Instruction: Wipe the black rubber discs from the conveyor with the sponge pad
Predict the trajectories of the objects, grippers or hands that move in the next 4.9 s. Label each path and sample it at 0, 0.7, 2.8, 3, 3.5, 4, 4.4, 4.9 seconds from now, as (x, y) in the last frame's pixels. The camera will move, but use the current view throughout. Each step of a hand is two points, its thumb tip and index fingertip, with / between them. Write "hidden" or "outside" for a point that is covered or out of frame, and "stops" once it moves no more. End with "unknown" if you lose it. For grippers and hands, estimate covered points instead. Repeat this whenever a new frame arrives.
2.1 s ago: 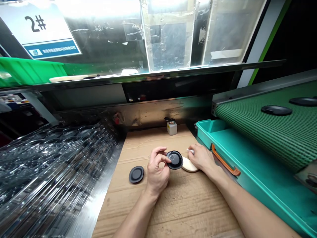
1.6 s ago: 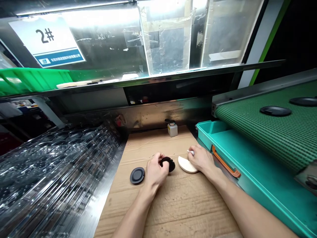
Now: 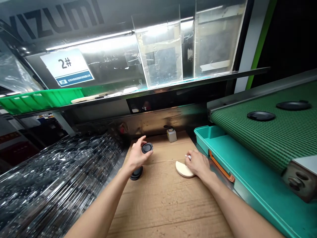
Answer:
black rubber disc: (147, 148) (129, 168) (129, 189) stops
black rubber disc: (261, 116) (261, 116) (213, 128) (161, 159) (160, 163) (158, 165) (161, 162) (160, 163)
cream half-round sponge pad: (184, 170) (184, 170) (184, 170) (184, 170) (169, 163) (162, 161) (167, 155) (168, 166)
left hand: (151, 151)/(145, 137) (132, 175)/(133, 158) (223, 131)/(221, 127) (164, 153)/(164, 151) (156, 157)/(161, 156) (158, 159)/(164, 155) (158, 158)/(164, 156) (157, 158)/(161, 156)
right hand: (188, 157)/(188, 157) (187, 156)/(188, 157) (194, 151)/(192, 151) (184, 151)/(187, 150) (165, 166)/(165, 155) (160, 167)/(158, 157) (164, 164)/(162, 156) (166, 169)/(162, 162)

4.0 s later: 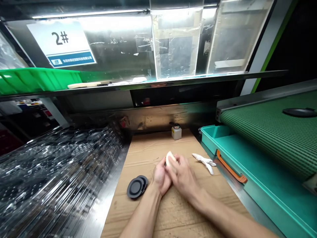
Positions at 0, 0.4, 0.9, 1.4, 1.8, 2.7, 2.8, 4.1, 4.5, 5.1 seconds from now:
black rubber disc: (166, 163) (169, 160) (168, 160) (170, 162) (169, 161) (173, 164) (170, 166) (169, 161) (174, 163) (176, 164)
cream half-round sponge pad: (170, 159) (174, 153) (177, 164) (173, 170) (174, 166) (177, 155) (171, 162) (177, 163) (180, 165) (183, 172)
left hand: (167, 156)/(173, 153) (167, 156)/(173, 153) (165, 156)/(170, 153) (167, 156)/(172, 155) (167, 155)/(174, 154) (165, 157)/(173, 155) (166, 156)/(174, 154) (166, 156)/(171, 154) (171, 156)/(176, 155) (175, 158)/(179, 156)
right hand: (170, 166)/(168, 155) (173, 162)/(171, 153) (177, 168)/(172, 160) (176, 173)/(171, 165) (174, 171)/(170, 157) (174, 161)/(174, 152) (173, 162)/(173, 152) (180, 160)/(176, 156) (180, 163)/(176, 162) (183, 167)/(181, 169)

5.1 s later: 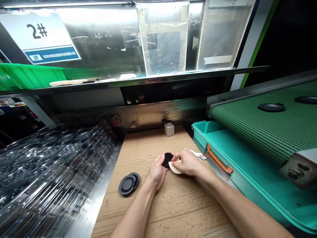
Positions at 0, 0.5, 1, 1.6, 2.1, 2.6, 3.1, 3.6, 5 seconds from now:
black rubber disc: (167, 160) (163, 159) (165, 159) (165, 157) (163, 159) (161, 158) (172, 159) (171, 159) (163, 158)
cream half-round sponge pad: (174, 167) (169, 158) (166, 150) (161, 159) (165, 156) (176, 150) (176, 149) (176, 150) (169, 154)
left hand: (166, 153)/(170, 152) (159, 153)/(165, 151) (161, 153)/(167, 151) (159, 153)/(165, 150) (159, 153)/(164, 150) (157, 152)/(163, 150) (181, 167)/(164, 142) (178, 165)/(164, 144) (159, 152)/(164, 151)
right hand: (173, 162)/(172, 164) (170, 156)/(167, 152) (168, 153)/(167, 147) (165, 155)/(164, 147) (166, 156)/(165, 149) (179, 147)/(178, 144) (178, 148)/(177, 146) (178, 148)/(177, 147) (172, 155)/(171, 149)

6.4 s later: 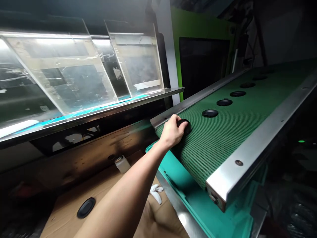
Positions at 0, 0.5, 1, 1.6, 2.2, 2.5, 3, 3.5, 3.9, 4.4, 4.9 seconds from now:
black rubber disc: (184, 126) outside outside outside outside (96, 236) (96, 236) outside outside (102, 236) (100, 237)
cream half-round sponge pad: hidden (118, 222) outside (101, 229) outside (113, 225) outside outside outside (110, 225) outside
left hand: (188, 124)/(183, 124) (86, 225)/(99, 214) (95, 227)/(107, 217) (96, 226)/(107, 213) (96, 226)/(104, 216) (95, 224)/(104, 214) (92, 225)/(104, 212) (100, 225)/(110, 215) (102, 223)/(111, 217) (100, 224)/(110, 215) (102, 222)/(111, 216)

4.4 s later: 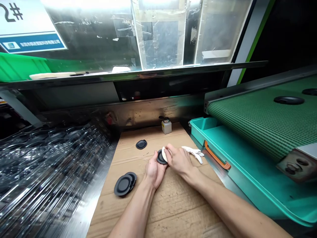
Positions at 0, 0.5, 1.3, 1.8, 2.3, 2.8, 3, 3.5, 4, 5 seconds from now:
black rubber disc: (162, 157) (162, 157) (164, 157) (163, 155) (163, 156) (165, 157) (164, 156) (162, 156) (162, 156) (166, 169)
cream half-round sponge pad: (165, 155) (166, 164) (166, 153) (164, 156) (170, 151) (171, 164) (169, 162) (166, 154) (175, 154) (175, 155)
left hand: (157, 152)/(164, 149) (159, 151)/(165, 150) (161, 151)/(167, 149) (160, 151)/(164, 147) (158, 151)/(163, 147) (161, 151)/(164, 147) (161, 151)/(164, 147) (158, 152)/(163, 148) (160, 151)/(162, 145) (169, 162)/(167, 158)
right hand: (164, 155)/(163, 155) (166, 159)/(165, 160) (168, 152)/(167, 144) (166, 151)/(169, 147) (171, 150)/(170, 148) (170, 156)/(172, 158) (168, 155)/(169, 158) (169, 149)/(171, 150) (176, 148)/(177, 150) (176, 149)/(178, 150)

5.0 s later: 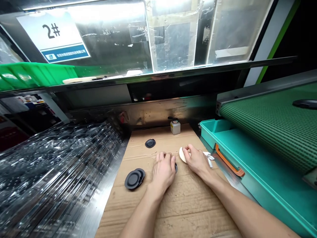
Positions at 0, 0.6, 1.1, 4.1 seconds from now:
black rubber disc: (174, 168) (130, 178) (138, 176) outside
cream half-round sponge pad: (183, 155) (181, 154) (171, 164) (185, 162)
left hand: (177, 161)/(175, 157) (129, 186)/(140, 164) (142, 186)/(144, 170) outside
right hand: (185, 149)/(186, 151) (185, 149)/(187, 151) (176, 157)/(178, 159) unknown

